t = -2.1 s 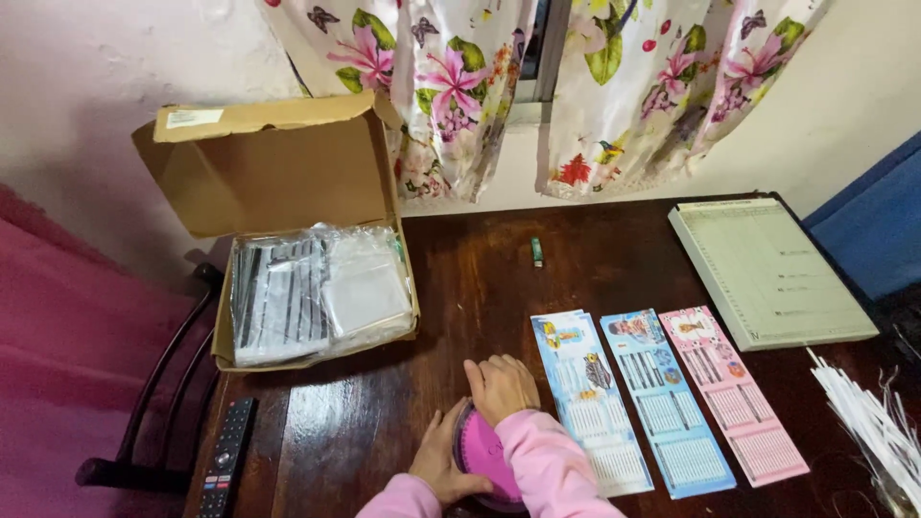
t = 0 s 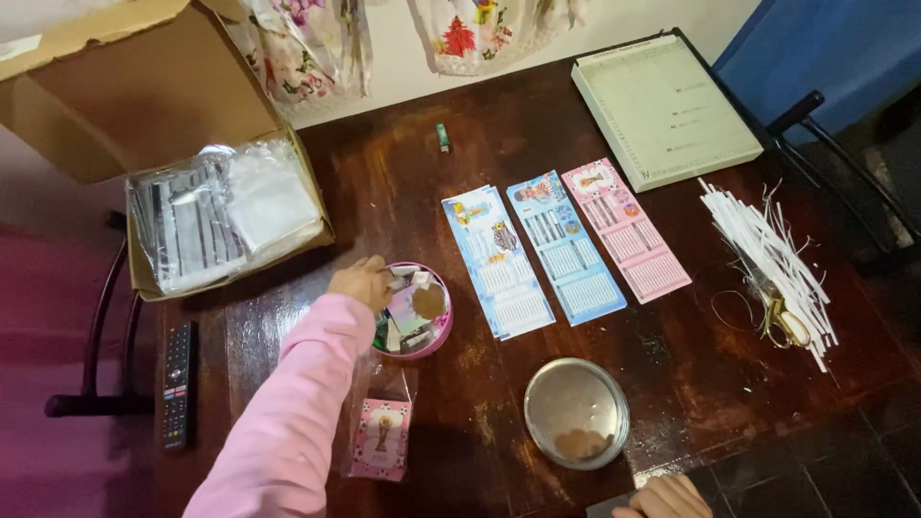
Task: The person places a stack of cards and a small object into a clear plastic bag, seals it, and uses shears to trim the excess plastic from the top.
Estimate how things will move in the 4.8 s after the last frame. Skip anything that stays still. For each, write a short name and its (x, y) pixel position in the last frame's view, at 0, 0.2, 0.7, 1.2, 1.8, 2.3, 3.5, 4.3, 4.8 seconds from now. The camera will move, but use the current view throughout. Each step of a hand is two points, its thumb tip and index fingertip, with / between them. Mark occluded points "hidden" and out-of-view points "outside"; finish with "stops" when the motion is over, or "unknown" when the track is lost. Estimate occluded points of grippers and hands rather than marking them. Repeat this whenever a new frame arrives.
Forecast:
small white sticker: hidden hidden hidden (450, 332) (494, 412) (551, 432) (568, 455) (552, 450) (544, 422)
left hand: (387, 287)/(392, 279) (390, 287)/(393, 281) (418, 282)/(422, 275) (450, 343)/(446, 320) (474, 440)/(468, 415) (530, 465)/(529, 445) (532, 458)/(546, 443) (523, 494)/(530, 479) (525, 437)/(513, 418)

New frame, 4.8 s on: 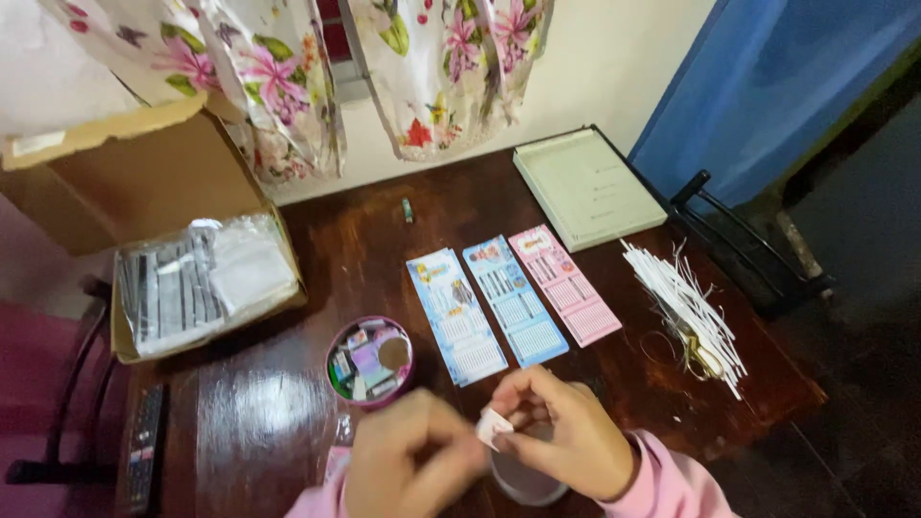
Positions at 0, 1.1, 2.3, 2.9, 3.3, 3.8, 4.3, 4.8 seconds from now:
round pink tin: (370, 361) (370, 361) (370, 361) (370, 361) (370, 361) (378, 370) (364, 296) (356, 238)
round pink tin lid with silver underside: (530, 466) (530, 466) (530, 466) (540, 446) (430, 366) (377, 359) (362, 287) (352, 224)
small white sticker: (494, 427) (498, 409) (340, 502) (517, 483) (390, 395) (370, 392) (347, 319) (371, 357)
left hand: (474, 432)/(464, 417) (490, 417)/(479, 410) (341, 503)/(343, 501) (515, 487)/(508, 493) (389, 403)/(390, 402) (365, 392)/(365, 395) (350, 324)/(345, 325) (363, 361)/(367, 358)
right hand: (503, 444)/(501, 407) (504, 422)/(497, 386) (432, 366)/(424, 348) (568, 442)/(588, 418) (488, 365)/(485, 358) (394, 380)/(405, 327) (366, 329)/(387, 267) (383, 362)/(382, 357)

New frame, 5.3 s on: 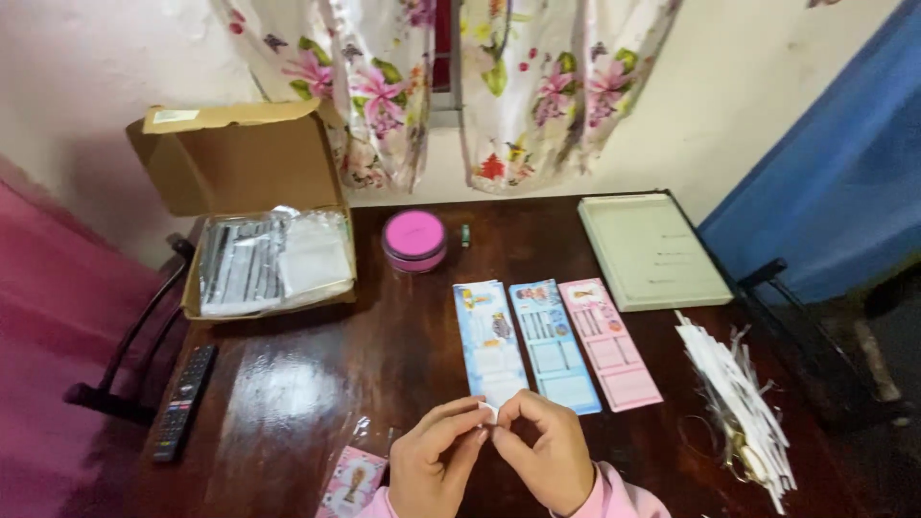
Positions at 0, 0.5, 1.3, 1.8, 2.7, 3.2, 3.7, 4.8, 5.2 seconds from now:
small white sticker: (488, 413) (617, 464) (637, 466) (632, 461) (632, 470) (636, 476) (630, 474) (615, 494) (615, 494)
left hand: (478, 433)/(482, 413) (604, 503)/(611, 465) (628, 492)/(638, 462) (613, 475)/(623, 455) (618, 496)/(624, 468) (621, 502)/(630, 472) (615, 493)/(624, 471) (603, 481)/(608, 487) (599, 472)/(606, 485)
right hand: (499, 430)/(506, 428) (616, 474)/(607, 481) (639, 470)/(632, 475) (633, 462)/(633, 462) (636, 484)/(642, 482) (639, 489)/(639, 485) (633, 483)/(632, 483) (625, 489)/(630, 481) (635, 494)/(631, 472)

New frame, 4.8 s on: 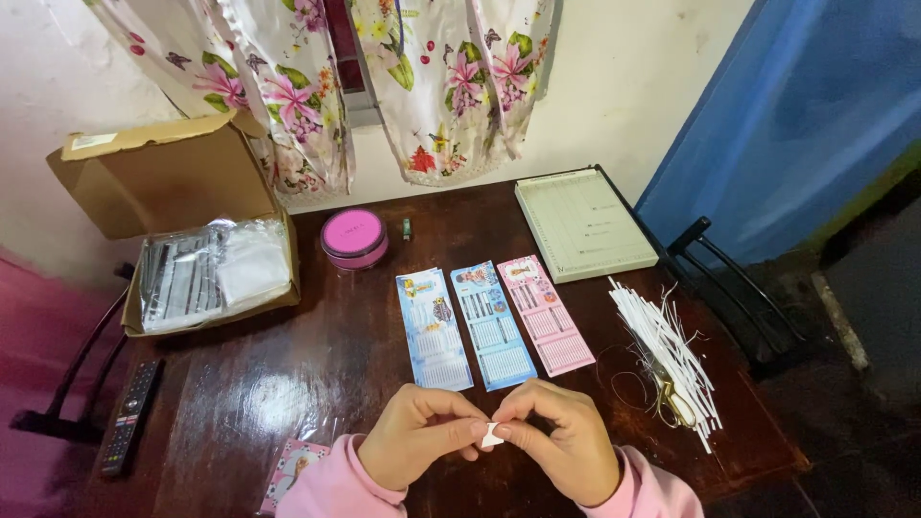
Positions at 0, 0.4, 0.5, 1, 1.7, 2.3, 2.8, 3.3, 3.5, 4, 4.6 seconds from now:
clear plastic bag of pink cards: (295, 476) (295, 476) (295, 476) (295, 476) (295, 476) (304, 480) (309, 428) (339, 411) (336, 415) stops
small white sticker: (491, 435) (491, 435) (494, 432) (486, 394) (475, 450) (374, 389) (376, 361) (392, 401) (394, 407) (394, 426) (392, 414)
white sticker backing paper: (492, 439) (492, 438) (494, 434) (634, 352) (616, 348) stops
left hand: (478, 424)/(487, 430) (481, 419)/(490, 431) (484, 414)/(493, 424) (470, 392)/(478, 400) (464, 436)/(468, 466) (302, 420)/(295, 427) (294, 412)/(299, 408) (315, 452)/(318, 447) (317, 464)/(312, 455) (328, 480)/(333, 471) (325, 487)/(319, 482)
right hand: (499, 429)/(503, 422) (504, 432)/(496, 411) (511, 431)/(500, 413) (643, 349)/(643, 341) (482, 438)/(476, 429) (354, 435)/(378, 390) (363, 405)/(379, 371) (390, 432)/(398, 407) (391, 439)/(399, 413) (398, 461)/(401, 425) (373, 474)/(364, 436)

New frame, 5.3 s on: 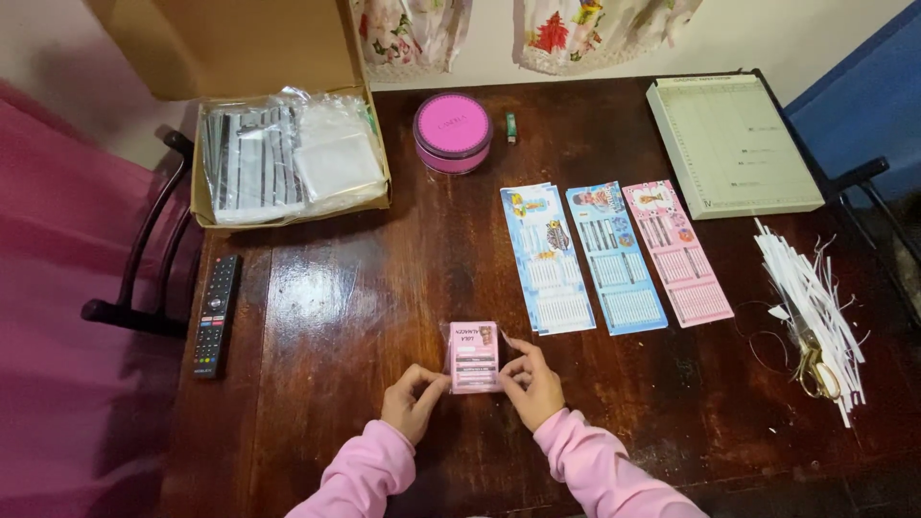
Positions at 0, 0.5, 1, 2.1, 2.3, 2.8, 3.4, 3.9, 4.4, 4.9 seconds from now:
small white sticker: (505, 335) (512, 331) (521, 326) (502, 344) (486, 342) (485, 338) (487, 335) (468, 338) hidden hidden
right hand: (500, 378)/(510, 341) (503, 372)/(518, 339) (514, 357)/(522, 334) (501, 348)/(506, 347) (498, 349)/(494, 338) (493, 345)/(487, 335) (494, 340)/(484, 324) (486, 348)/(475, 343) (469, 357)/(457, 346) (467, 359)/(466, 353)

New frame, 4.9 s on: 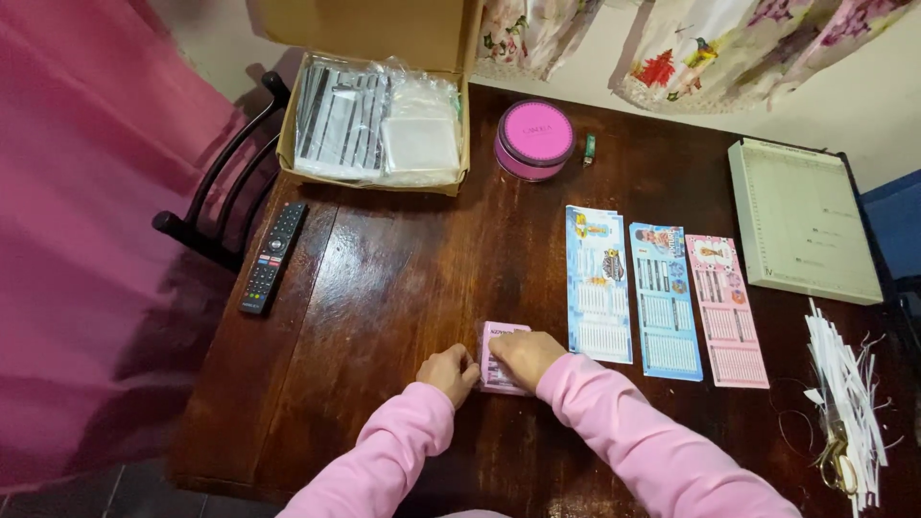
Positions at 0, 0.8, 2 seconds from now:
clear plastic bag of pink cards: (504, 358) (502, 356) (499, 331)
left hand: (477, 366)/(466, 368) (471, 361)/(464, 365) (486, 337)/(478, 312)
right hand: (502, 362)/(503, 357) (503, 415)/(510, 356) (514, 342)/(522, 320)

